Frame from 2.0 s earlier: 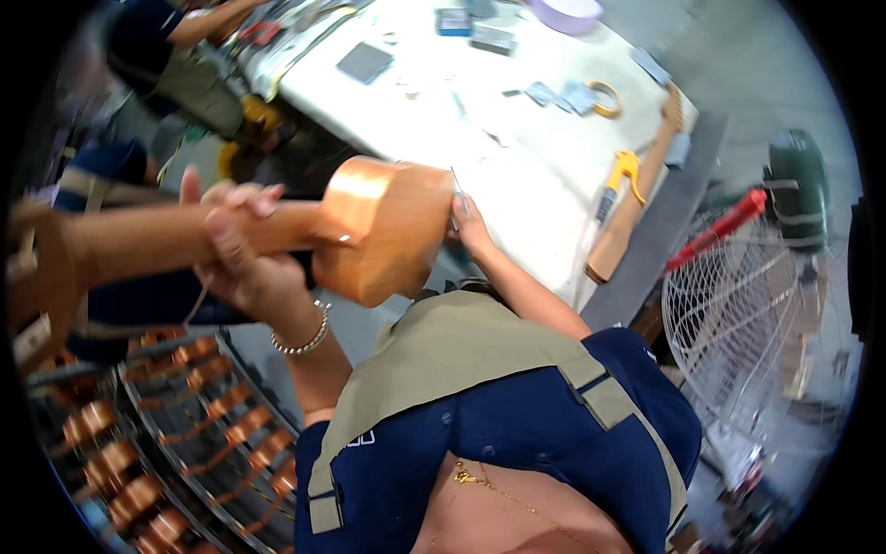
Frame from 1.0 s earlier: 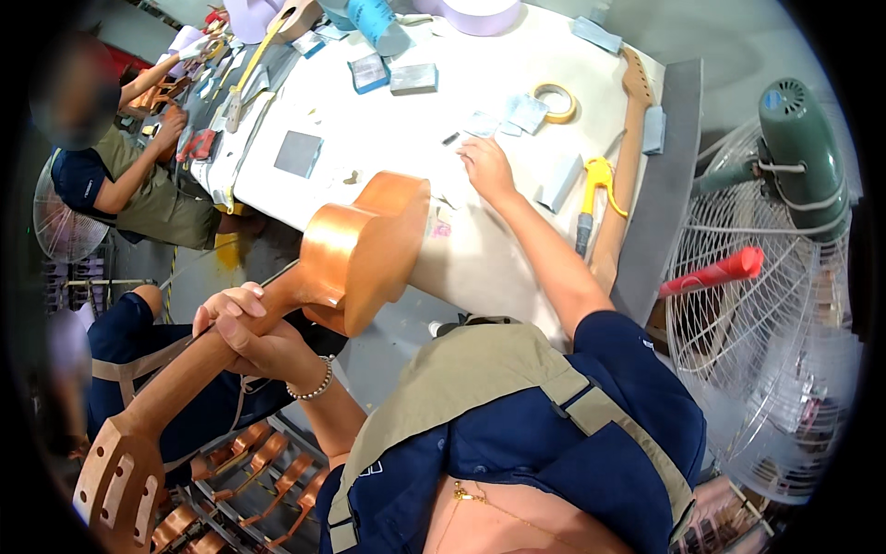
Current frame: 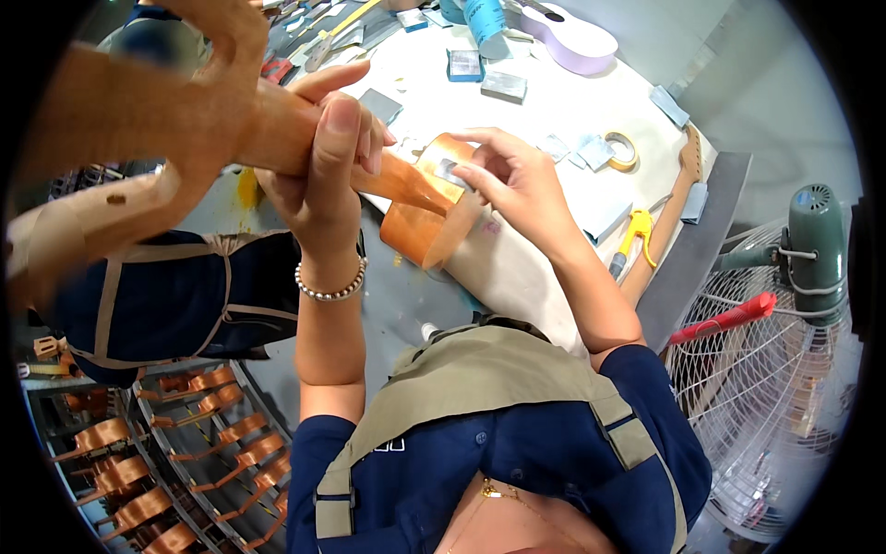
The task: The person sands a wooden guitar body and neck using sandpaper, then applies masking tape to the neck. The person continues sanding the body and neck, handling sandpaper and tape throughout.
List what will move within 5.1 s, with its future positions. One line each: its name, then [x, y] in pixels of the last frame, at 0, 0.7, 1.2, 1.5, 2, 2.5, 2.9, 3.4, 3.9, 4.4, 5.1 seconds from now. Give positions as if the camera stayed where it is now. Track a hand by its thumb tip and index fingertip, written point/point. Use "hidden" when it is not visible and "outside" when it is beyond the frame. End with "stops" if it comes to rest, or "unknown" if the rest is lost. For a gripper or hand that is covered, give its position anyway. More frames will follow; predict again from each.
wooden ukulele with taped fretboard: [422, 197] [436, 203] [428, 184] [430, 181] [430, 179] [429, 178] [424, 174] [430, 173] [422, 170] [408, 180] [422, 177]
small folded sandpaper piece: [450, 172] [446, 186] [444, 195] [444, 191] [437, 181] [433, 176] [436, 157] [427, 148] [435, 129] [454, 164] [449, 140]
left hand: [337, 106]/[356, 66] [328, 145]/[344, 97] [325, 108]/[342, 79] [336, 107]/[355, 79] [330, 101]/[350, 74] [336, 102]/[351, 74] [343, 96]/[358, 70] [364, 83]/[377, 61] [369, 66]/[384, 51] [358, 81]/[371, 63] [403, 68]/[408, 56]
right hand: [465, 168]/[456, 147] [432, 170]/[436, 163] [438, 167]/[438, 163] [442, 167]/[443, 163] [437, 162]/[444, 156] [430, 159]/[436, 154] [437, 166]/[446, 161] [440, 154]/[442, 148] [439, 112]/[450, 112] [460, 180]/[451, 157] [465, 157]/[472, 149]

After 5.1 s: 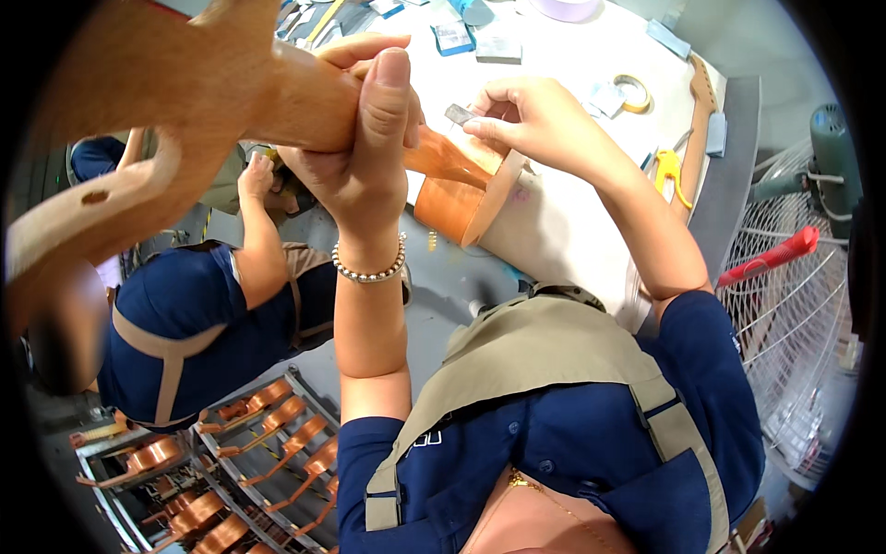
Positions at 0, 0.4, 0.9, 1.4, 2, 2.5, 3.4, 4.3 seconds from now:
wooden ukulele with taped fretboard: [443, 163] [476, 176] [492, 185] [502, 171] [487, 158] [481, 149] [490, 137] [485, 143]
small folded sandpaper piece: [460, 116] [465, 138] [463, 139] [448, 126] [444, 125] [445, 127] [444, 120] [448, 119]
left hand: [394, 56]/[395, 42] [412, 74]/[400, 50] [423, 84]/[408, 54] [427, 70]/[412, 46] [407, 52]/[401, 39] [404, 47]/[397, 32] [414, 37]/[406, 25] [417, 41]/[408, 34]
right hand: [480, 130]/[485, 121] [481, 144]/[475, 125] [477, 147]/[483, 135] [468, 133]/[477, 128] [465, 132]/[472, 124] [466, 134]/[478, 128] [466, 129]/[473, 126] [462, 124]/[473, 120]

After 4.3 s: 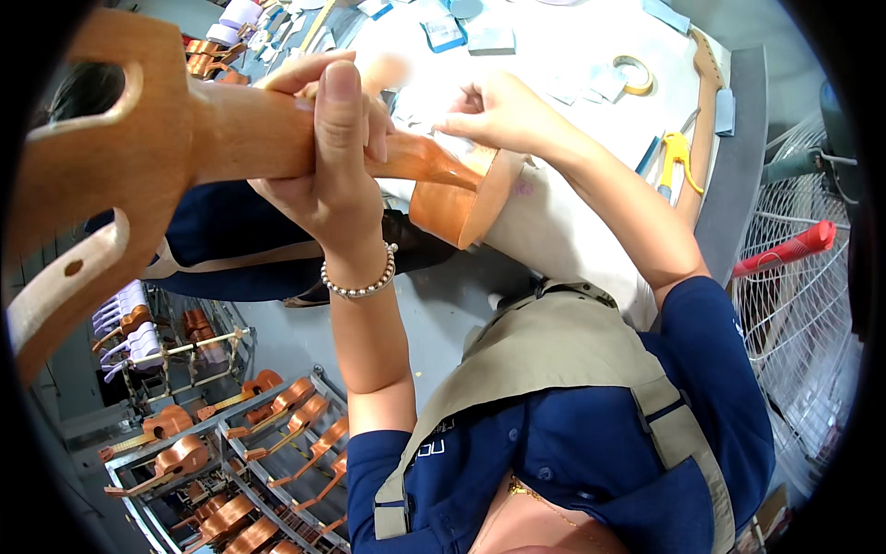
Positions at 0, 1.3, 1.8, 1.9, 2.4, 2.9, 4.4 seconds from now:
wooden ukulele with taped fretboard: [436, 166] [416, 165] [418, 156] [418, 152] [424, 152] [423, 161] [411, 159]
small folded sandpaper piece: [428, 125] [421, 128] [430, 126] [430, 122] [425, 124] [434, 139] [447, 108]
left hand: [339, 68]/[337, 57] [319, 72]/[323, 55] [337, 63]/[340, 45] [335, 62]/[337, 44] [331, 63]/[334, 48] [315, 69]/[318, 53] [333, 61]/[332, 49]

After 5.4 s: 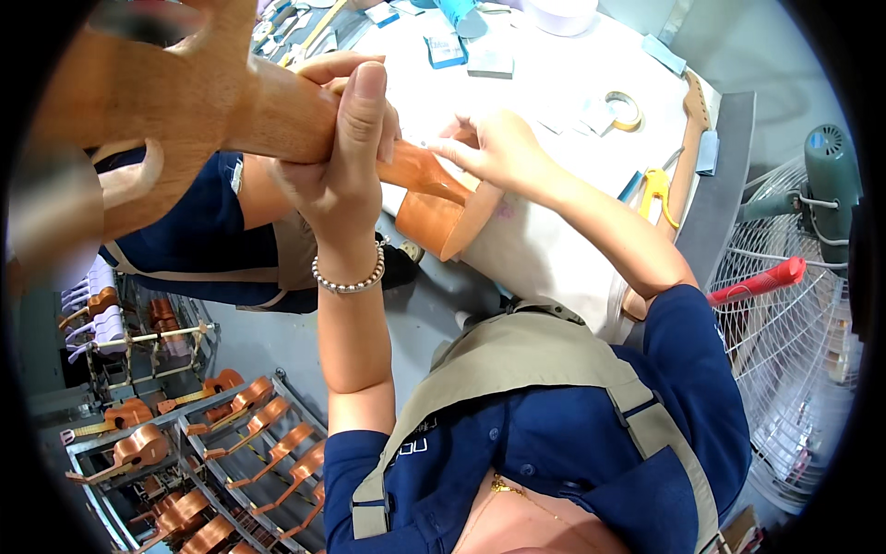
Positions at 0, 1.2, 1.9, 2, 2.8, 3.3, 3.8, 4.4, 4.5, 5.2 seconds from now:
wooden ukulele with taped fretboard: [426, 179] [428, 276] [419, 302] [416, 301] [405, 293] [411, 298] [425, 310] [422, 304] [422, 306] [427, 312]
light blue rectangular sanding pad: [626, 184] [637, 182] [614, 174] [573, 203] [450, 311] [465, 336] [429, 363] [517, 280] [536, 277] [455, 289]
left hand: [374, 72]/[375, 59] [280, 281]/[270, 260] [283, 345]/[271, 328] [282, 353]/[274, 331] [297, 352]/[310, 342] [294, 342]/[307, 336] [288, 345]/[308, 343] [296, 353]/[310, 352] [296, 356]/[310, 354] [305, 365]/[318, 364]
right hand: [439, 136]/[453, 129] [609, 183]/[636, 176] [604, 183]/[611, 171] [576, 205]/[577, 187] [473, 324]/[453, 292] [505, 337]/[463, 329] [472, 375]/[422, 359] [521, 304]/[518, 264] [520, 302]/[520, 261] [458, 277]/[436, 240]

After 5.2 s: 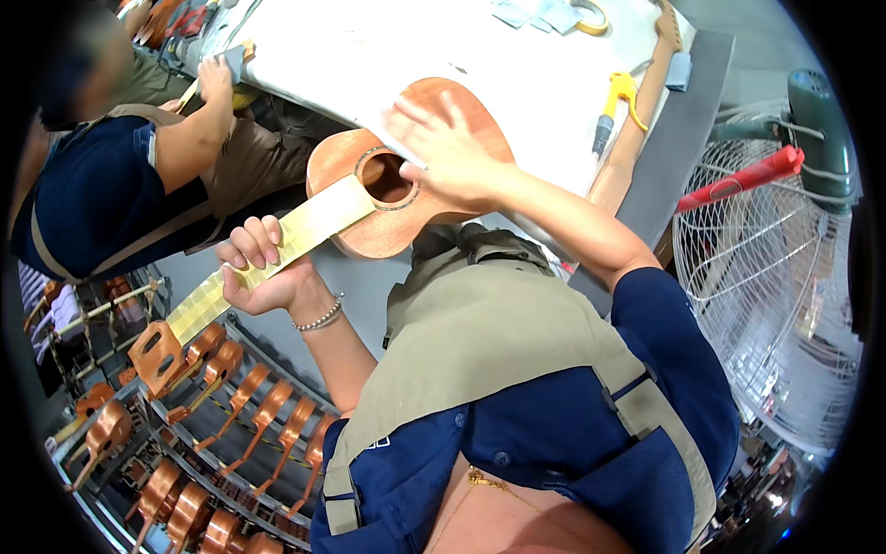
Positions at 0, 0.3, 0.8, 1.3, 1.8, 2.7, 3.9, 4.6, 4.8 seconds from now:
wooden ukulele with taped fretboard: [367, 191] [369, 187] [374, 189] [375, 178] [381, 178] [374, 178] [401, 123] [452, 94] [478, 96]
light blue rectangular sanding pad: [399, 141] [408, 132] [340, 157] [403, 121] [333, 152] [474, 85] [575, 142] [489, 74] [488, 46]
left hand: [226, 266]/[242, 265] [235, 271]/[245, 263] [234, 267]/[245, 257] [231, 256]/[242, 244] [230, 240]/[243, 236] [234, 255]/[246, 250] [168, 211]/[205, 175] [215, 101]/[313, 60] [219, 87]/[331, 56]
right hand: [404, 161]/[379, 119] [410, 150]/[390, 106] [395, 177]/[342, 155] [436, 164]/[384, 136] [401, 178]/[349, 161] [435, 115]/[428, 81] [565, 162]/[576, 136] [524, 129]/[509, 64] [476, 121]/[461, 38]

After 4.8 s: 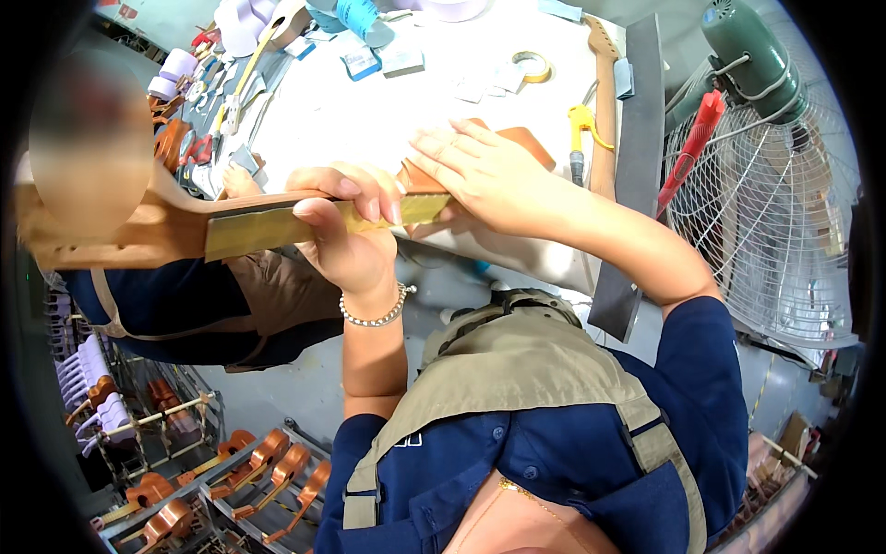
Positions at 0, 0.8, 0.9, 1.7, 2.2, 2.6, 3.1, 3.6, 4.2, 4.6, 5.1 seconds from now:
wooden ukulele with taped fretboard: [429, 197] [407, 214] [403, 213] [375, 256] [378, 280] [377, 280] [379, 300] [397, 289] [350, 261] [386, 197] [380, 203]
light blue rectangular sanding pad: [440, 144] [452, 147] [432, 161] [428, 189] [470, 200] [369, 234] [371, 230] [453, 191] [456, 155] [426, 143] [398, 194]
left hand: [273, 228]/[333, 195] [276, 222]/[337, 200] [270, 225]/[328, 204] [255, 358]/[277, 353] [339, 330]/[346, 328] [338, 329]/[347, 315] [360, 319]/[359, 307] [362, 324]/[367, 318] [266, 269]/[267, 280] [326, 162]/[306, 168] [310, 184]/[302, 178]
right hand: [453, 205]/[418, 146] [459, 207]/[428, 140] [454, 210]/[408, 156] [450, 236]/[410, 183] [452, 237]/[449, 178] [401, 269]/[367, 239] [401, 259]/[381, 219] [463, 198]/[458, 184] [461, 176]/[450, 153] [417, 209]/[415, 132] [403, 245]/[369, 158]

